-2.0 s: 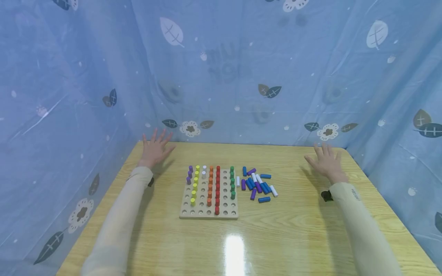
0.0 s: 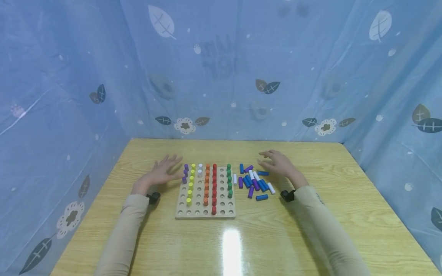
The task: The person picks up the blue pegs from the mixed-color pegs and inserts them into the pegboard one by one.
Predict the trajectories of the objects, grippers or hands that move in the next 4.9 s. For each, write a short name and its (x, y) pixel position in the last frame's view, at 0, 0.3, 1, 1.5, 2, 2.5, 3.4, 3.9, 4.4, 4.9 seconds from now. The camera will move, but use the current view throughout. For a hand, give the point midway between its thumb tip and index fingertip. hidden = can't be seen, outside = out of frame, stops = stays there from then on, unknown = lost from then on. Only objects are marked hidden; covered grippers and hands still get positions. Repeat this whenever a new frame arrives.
blue peg: (242, 169) (242, 169) (242, 169) (241, 167) (242, 167) (242, 165) (244, 161) (241, 159) (235, 157) (226, 158)
right hand: (261, 159) (255, 161) (246, 163) (242, 166) (241, 168) (243, 166) (245, 161) (242, 158) (235, 157) (227, 158)

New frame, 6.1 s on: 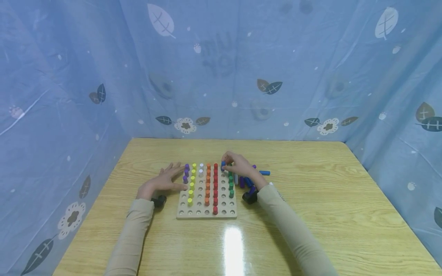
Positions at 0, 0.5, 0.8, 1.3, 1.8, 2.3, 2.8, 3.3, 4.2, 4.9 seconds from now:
right hand: (223, 166) (223, 165) (224, 164) (229, 162) (236, 160) (244, 160) (253, 162) (260, 165) (264, 173) (264, 174)

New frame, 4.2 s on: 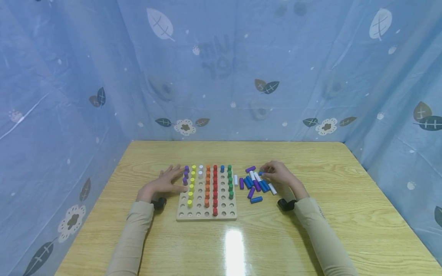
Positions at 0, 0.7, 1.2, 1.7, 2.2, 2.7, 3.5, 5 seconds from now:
blue peg: (262, 173) (262, 172) (261, 167) (257, 164) (251, 161) (245, 160) (233, 162) (224, 172)
right hand: (263, 173) (263, 175) (263, 171) (259, 166) (253, 163) (245, 161) (233, 162) (224, 173)

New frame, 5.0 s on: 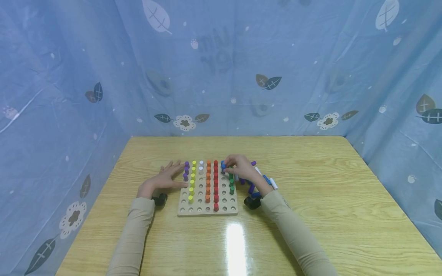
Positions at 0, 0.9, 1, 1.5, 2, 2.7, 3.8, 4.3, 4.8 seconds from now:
right hand: (224, 169) (224, 169) (224, 169) (224, 169) (229, 165) (241, 164) (256, 169) (262, 171) (266, 176)

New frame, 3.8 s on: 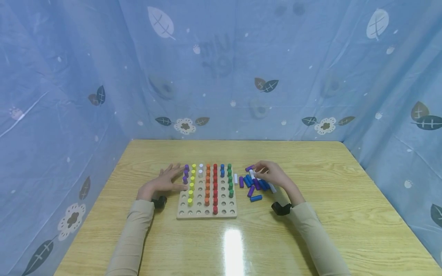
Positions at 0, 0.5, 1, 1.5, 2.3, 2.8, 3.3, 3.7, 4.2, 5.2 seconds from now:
blue peg: (267, 185) (267, 185) (267, 185) (265, 183) (265, 182) (265, 180) (264, 175) (260, 172) (255, 169) (245, 166)
right hand: (255, 173) (261, 174) (265, 179) (266, 184) (266, 184) (266, 183) (265, 178) (261, 174) (255, 171) (246, 167)

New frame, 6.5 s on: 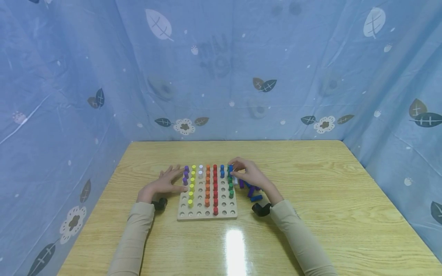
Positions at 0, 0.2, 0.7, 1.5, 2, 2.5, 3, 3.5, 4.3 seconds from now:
blue peg: (231, 168) (230, 169) (225, 173) (223, 178) stops
right hand: (230, 170) (229, 170) (225, 173) (223, 178) (223, 179) (223, 178) (229, 173) (241, 170) (254, 173)

